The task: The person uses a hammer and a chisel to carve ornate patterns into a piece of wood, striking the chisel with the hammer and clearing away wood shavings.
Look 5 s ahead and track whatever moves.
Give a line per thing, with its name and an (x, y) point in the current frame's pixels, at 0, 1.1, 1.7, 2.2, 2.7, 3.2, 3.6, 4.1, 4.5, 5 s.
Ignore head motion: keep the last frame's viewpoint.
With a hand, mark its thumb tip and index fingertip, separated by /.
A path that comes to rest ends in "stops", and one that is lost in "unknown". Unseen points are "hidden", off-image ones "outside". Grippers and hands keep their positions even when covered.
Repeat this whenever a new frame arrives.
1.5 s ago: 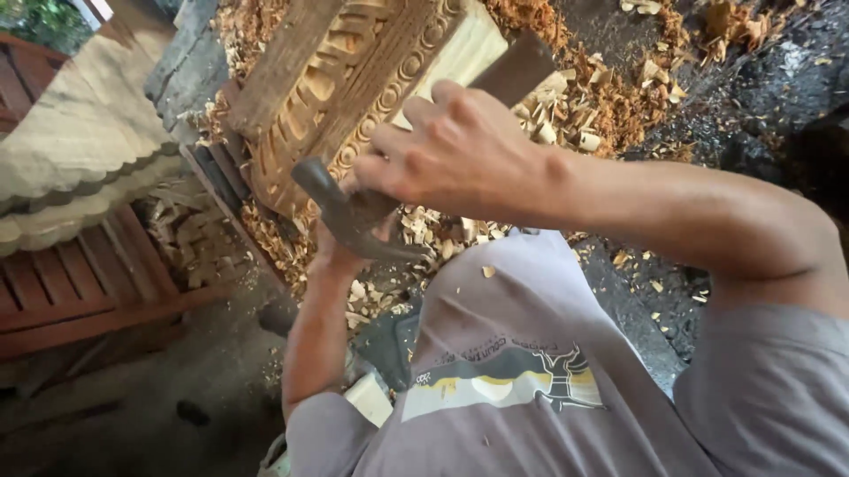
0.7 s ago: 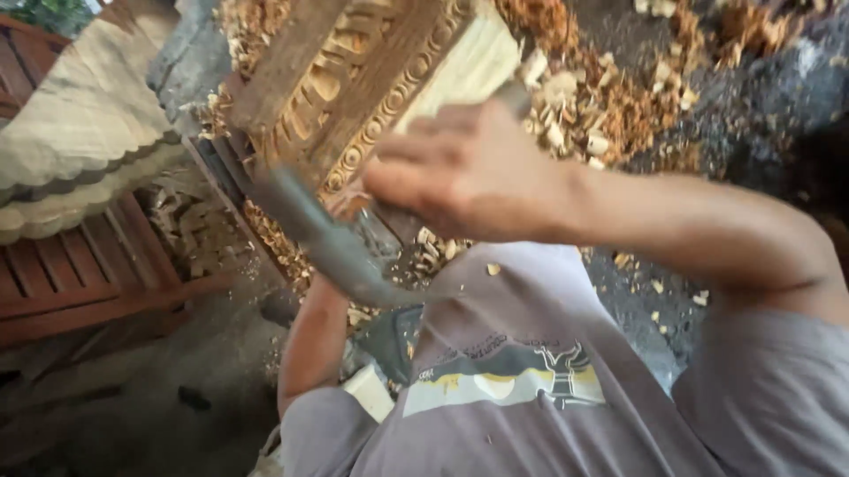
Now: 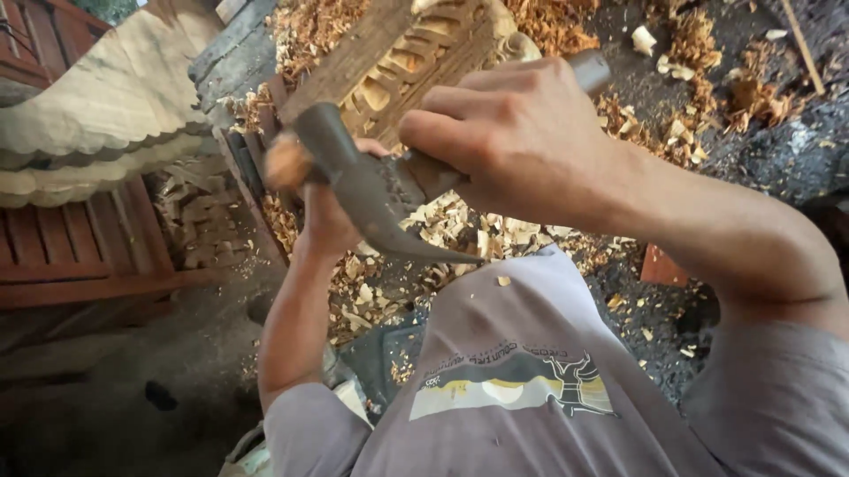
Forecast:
claw hammer with dark handle: (431, 166) (435, 153) (449, 155) (417, 150) (393, 183) (436, 178) (468, 163) (402, 203) (391, 210) (459, 172)
left hand: (392, 178)/(382, 149) (413, 181)/(407, 157) (419, 181)/(413, 156) (414, 179)/(406, 153) (420, 182)/(412, 155) (433, 192)/(426, 164) (438, 192)/(432, 163) (422, 179)/(414, 149) (429, 181)/(422, 150) (431, 193)/(426, 162)
right hand: (439, 161)/(430, 141) (425, 159)/(409, 132) (412, 162)/(377, 113) (429, 176)/(428, 130) (394, 178)/(361, 139) (408, 203)/(404, 147) (449, 170)/(449, 146) (404, 196)/(399, 162) (420, 192)/(402, 151) (416, 185)/(415, 171)

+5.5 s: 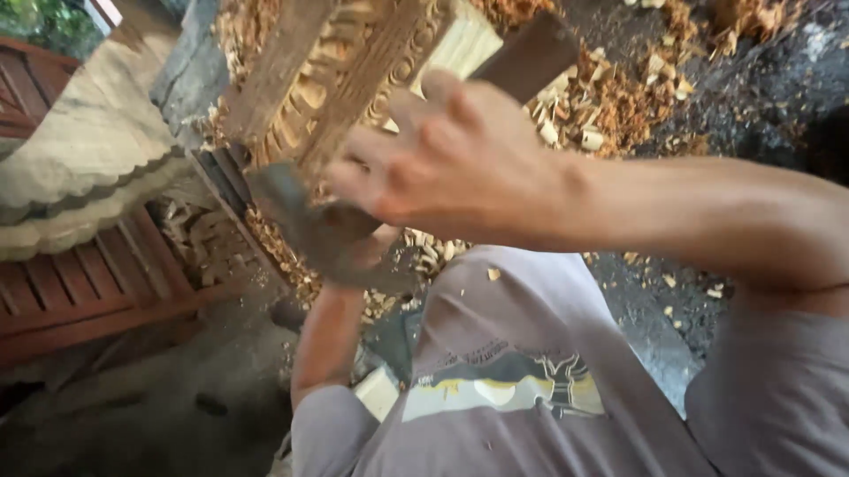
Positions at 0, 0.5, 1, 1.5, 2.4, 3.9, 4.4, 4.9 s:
claw hammer with dark handle: (398, 179) (366, 236) (414, 184) (429, 162) (520, 55) (344, 152) (279, 127) (294, 141)
wide chisel with wooden handle: hidden hidden hidden hidden (273, 233) hidden hidden (251, 168)
ornately carved wooden block: (352, 86) (352, 86) (352, 86) (352, 86) (390, 95) (257, 140) stops
left hand: (414, 192)/(404, 160) (412, 199)/(387, 164) (423, 187)/(398, 158) (436, 168)/(414, 145) (315, 197)/(296, 199) (380, 179)/(376, 170) (378, 168)/(370, 166) (321, 172)/(310, 170)
right hand: (385, 185)/(376, 171) (370, 228)/(364, 205) (388, 216)/(376, 201) (402, 180)/(396, 173) (502, 68)/(535, 61) (334, 127)/(334, 132) (328, 98)/(308, 94) (330, 84)/(324, 91)

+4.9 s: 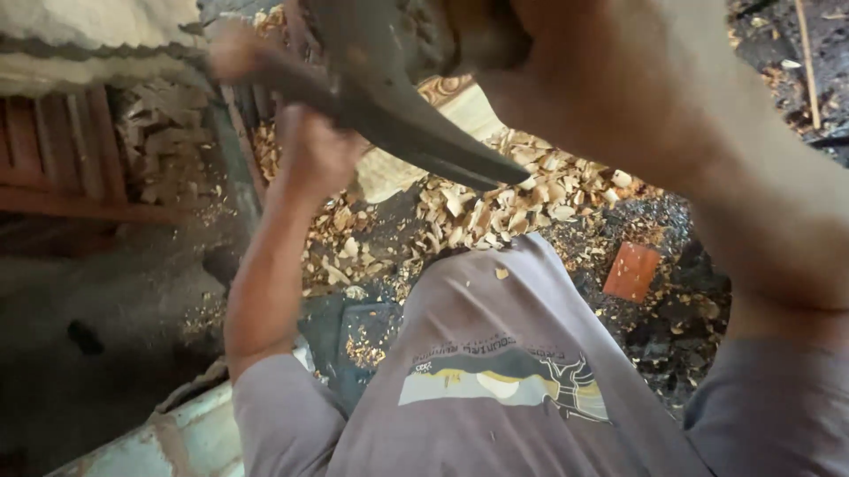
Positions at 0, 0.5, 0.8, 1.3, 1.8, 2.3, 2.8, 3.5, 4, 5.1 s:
claw hammer with dark handle: (431, 60) (318, 56) (437, 104) (410, 99) (365, 123) (442, 131) (412, 115) (433, 161) (368, 189) (378, 230)
left hand: (364, 115)/(353, 108) (407, 147)/(401, 143) (428, 169)/(419, 162) (401, 183)/(396, 165) (406, 172)/(408, 159) (411, 166)/(408, 151) (403, 170)/(398, 151) (412, 175)/(408, 157) (412, 180)/(407, 165) (420, 177)/(415, 165)
right hand: (499, 20)/(493, 23) (451, 9)/(450, 22) (432, 83)/(448, 78) (437, 66)/(450, 59) (406, 104)/(437, 95) (433, 109)/(421, 78) (432, 112)/(463, 88) (425, 146)/(395, 121) (411, 172)/(404, 131) (399, 191)/(376, 166)

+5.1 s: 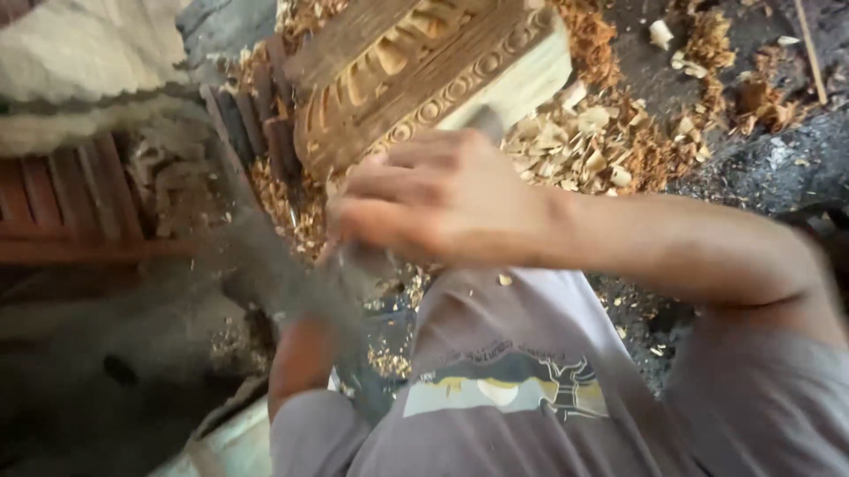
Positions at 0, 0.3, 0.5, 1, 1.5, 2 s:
claw hammer with dark handle: (358, 252) (339, 272) (404, 188) (396, 218) (485, 173) (444, 202)
wide chisel with wooden handle: hidden hidden hidden hidden (424, 265) (216, 231)
left hand: (411, 182)/(406, 170) (413, 185)/(407, 173) (415, 181)/(409, 168) (414, 180)/(409, 171) (428, 237)/(423, 222) (255, 194)/(232, 197)
right hand: (377, 210)/(349, 189) (386, 201)/(359, 185) (394, 185)/(358, 160) (396, 204)/(365, 189) (492, 171)/(492, 160) (429, 206)/(442, 194)

